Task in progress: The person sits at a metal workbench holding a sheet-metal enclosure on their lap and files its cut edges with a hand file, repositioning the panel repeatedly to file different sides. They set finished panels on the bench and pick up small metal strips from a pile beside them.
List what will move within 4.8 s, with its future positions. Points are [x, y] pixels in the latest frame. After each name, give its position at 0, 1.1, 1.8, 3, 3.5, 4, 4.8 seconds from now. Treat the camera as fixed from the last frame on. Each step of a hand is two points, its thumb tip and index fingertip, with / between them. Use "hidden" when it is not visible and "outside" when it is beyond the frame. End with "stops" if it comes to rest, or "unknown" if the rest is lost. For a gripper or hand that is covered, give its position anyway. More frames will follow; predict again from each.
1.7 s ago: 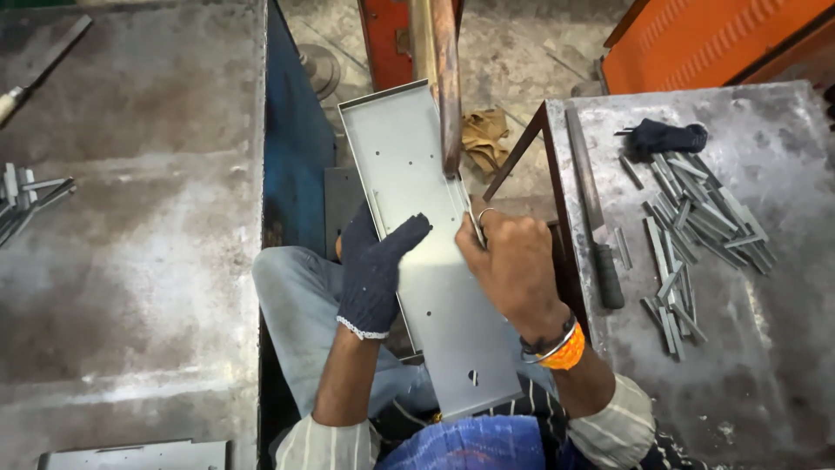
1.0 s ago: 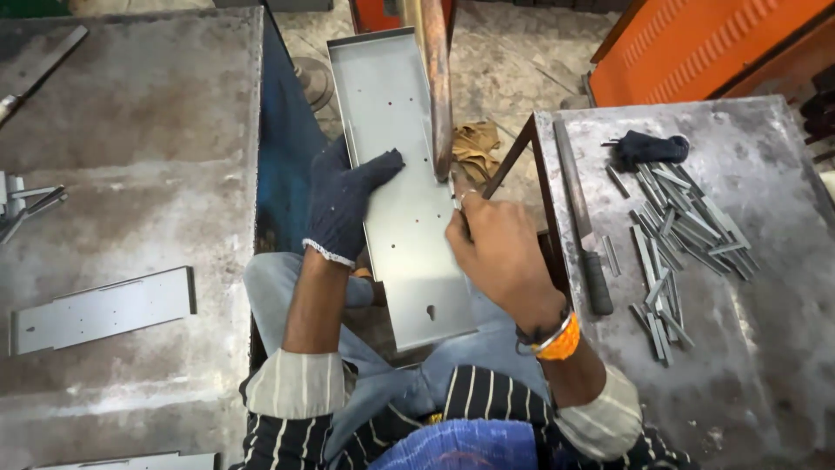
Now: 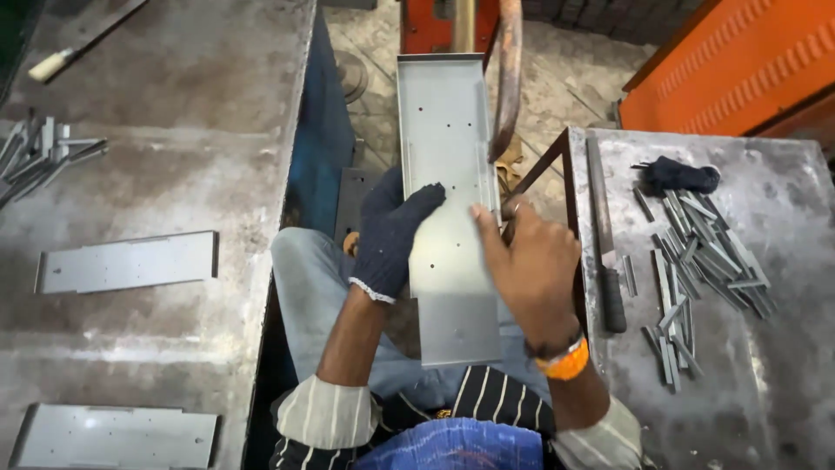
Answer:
grey sheet-metal panel: [450, 209] [127, 439] [143, 430] stops
grey sheet-metal panel: [127, 262] [127, 262] [185, 268] [324, 274] [490, 284] [511, 283] [478, 283]
small flat metal plate: hidden [254, 389] [295, 350] [411, 257] [624, 256] [626, 252] hidden
narrow metal strip: hidden hidden hidden hidden hidden [643, 257] [473, 259]
left hand: [436, 193]/[435, 172] [116, 443]/[99, 456] [265, 250]/[222, 225] [305, 248]/[305, 237] [473, 247]/[472, 236] [488, 256]/[490, 250] [463, 274]/[463, 264]
right hand: [473, 215]/[506, 216] [264, 397]/[269, 388] [303, 360]/[307, 358] [412, 263]/[407, 256] [619, 263]/[632, 268] [615, 250]/[615, 259] [481, 267]/[482, 261]

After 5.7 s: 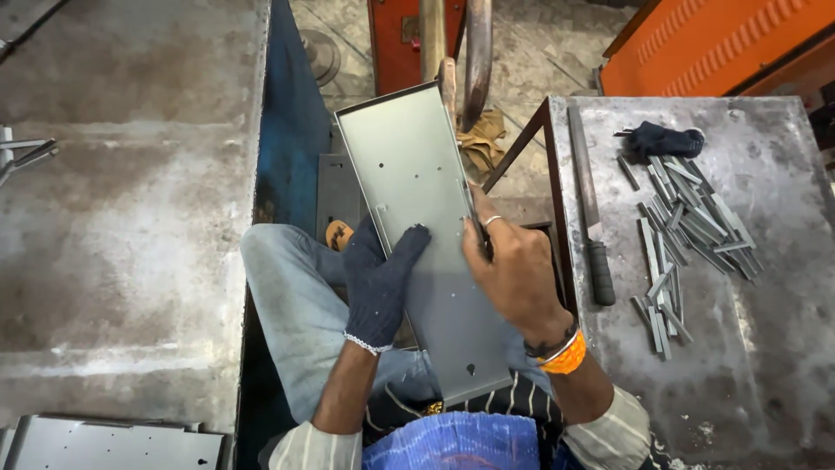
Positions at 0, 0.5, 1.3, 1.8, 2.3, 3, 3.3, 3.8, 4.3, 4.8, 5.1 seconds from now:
grey sheet-metal panel: [427, 242] [427, 235] [433, 231] [424, 203] [422, 170] [414, 190] [306, 272] [135, 449] [121, 459] stops
grey sheet-metal panel: hidden hidden hidden hidden [99, 323] [99, 323] [99, 323] [99, 323] [135, 305] [204, 309] [223, 312]
small flat metal plate: [476, 222] [480, 206] [479, 192] [476, 187] [478, 175] [374, 274] [333, 312] [269, 372] [296, 346] [321, 322] [330, 308]
narrow metal strip: [465, 202] [468, 179] [469, 172] [464, 162] hidden hidden hidden hidden hidden hidden hidden
left hand: [421, 233]/[412, 218] [421, 210]/[415, 194] [422, 191]/[417, 169] [414, 162]/[411, 146] [412, 126]/[413, 110] [396, 174]/[393, 152] [280, 265]/[264, 250] [101, 464]/outside [252, 271]/[208, 260] [249, 289]/[172, 289] [257, 295]/[193, 299]
right hand: [467, 227]/[473, 182] [469, 209]/[476, 166] [466, 194]/[478, 182] [469, 193]/[482, 168] [478, 185]/[481, 153] [452, 197]/[464, 176] [338, 253]/[362, 251] [276, 378]/[289, 376] [309, 354]/[317, 353] [330, 327]/[339, 329] [336, 313]/[337, 314]

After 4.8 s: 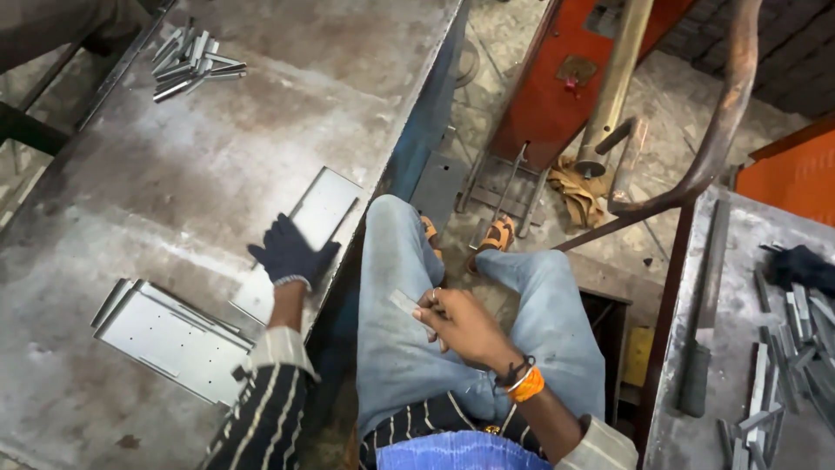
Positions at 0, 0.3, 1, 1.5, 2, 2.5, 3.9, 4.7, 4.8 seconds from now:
grey sheet-metal panel: [298, 244] [313, 254] [498, 275] [617, 347] [602, 337] [591, 329] [583, 319] [591, 312] [594, 305]
small flat metal plate: [407, 305] [420, 296] [594, 284] hidden hidden hidden hidden [631, 315] [635, 313]
narrow metal strip: hidden hidden hidden hidden hidden [761, 349] [585, 300] [629, 286] [635, 282]
left hand: [337, 242]/[276, 214] [344, 251]/[291, 231] [483, 237]/[486, 230] [602, 305]/[597, 289] [583, 298]/[580, 284] [573, 290]/[569, 277] [560, 306]/[561, 297] [566, 309]/[557, 285] [575, 310]/[558, 274]
right hand: [416, 315]/[419, 319] [425, 304]/[422, 304] [602, 298]/[592, 288] [746, 364]/[759, 375] [758, 353]/[767, 361] [745, 344]/[761, 354] [587, 319]/[593, 301] [620, 311]/[643, 280] [625, 311]/[651, 278]

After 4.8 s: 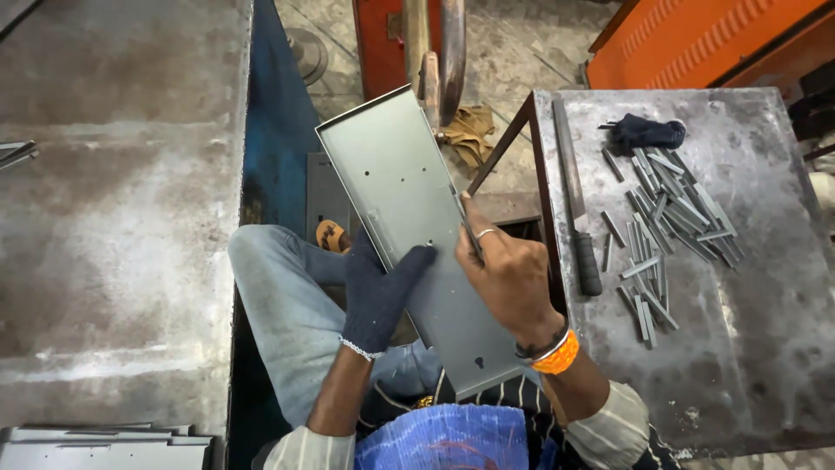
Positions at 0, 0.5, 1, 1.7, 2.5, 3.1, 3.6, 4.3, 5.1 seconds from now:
grey sheet-metal panel: [420, 240] [421, 220] [426, 212] [424, 202] [417, 149] [380, 209] [186, 410] outside outside
grey sheet-metal panel: hidden hidden hidden hidden [103, 271] [103, 271] [103, 271] [103, 271] [197, 276]
small flat metal plate: [468, 231] [468, 216] [466, 189] [468, 190] hidden hidden [256, 396] [273, 362] [305, 312]
narrow metal strip: [457, 205] [456, 186] [455, 165] [457, 161] hidden hidden hidden hidden hidden
left hand: [425, 251]/[405, 226] [414, 216]/[399, 192] [413, 192]/[405, 168] [412, 172]/[405, 150] [402, 144]/[402, 119] [374, 196]/[368, 164] [183, 405]/[175, 400] [193, 326]/[155, 320] [248, 266]/[174, 242]
right hand: [461, 233]/[466, 196] [455, 209]/[468, 183] [452, 189]/[470, 186] [454, 185]/[476, 196] [460, 174]/[471, 185] [423, 203]/[453, 216] [275, 393]/[296, 390] [290, 367]/[290, 364] [321, 317]/[321, 318]

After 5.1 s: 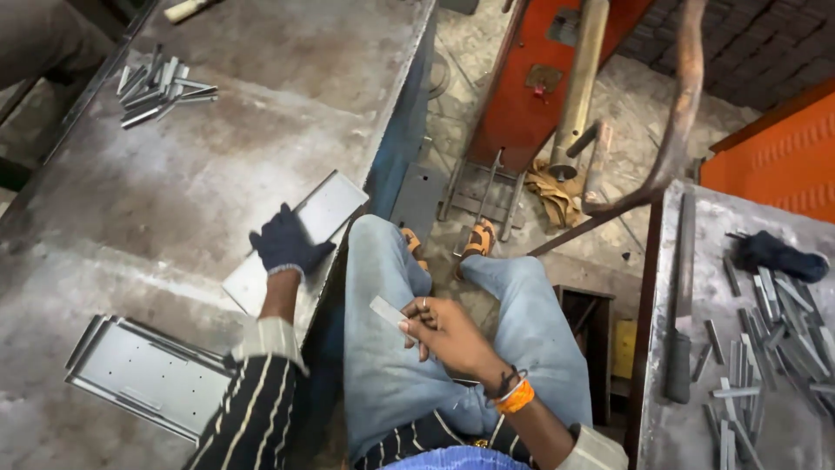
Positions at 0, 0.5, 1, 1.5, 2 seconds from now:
grey sheet-metal panel: [296, 243] [321, 222] [534, 315] [624, 349] [599, 329]
small flat metal plate: [389, 313] [450, 278] [565, 280] [646, 301] [713, 319]
left hand: [336, 247]/[282, 204] [342, 217]/[299, 194] [508, 276]/[507, 266] [582, 290]/[579, 282] [553, 295]/[547, 275]
right hand: [403, 325]/[401, 324] [458, 294]/[453, 290] [568, 298]/[563, 288] [702, 341]/[716, 352] [712, 323]/[730, 328]

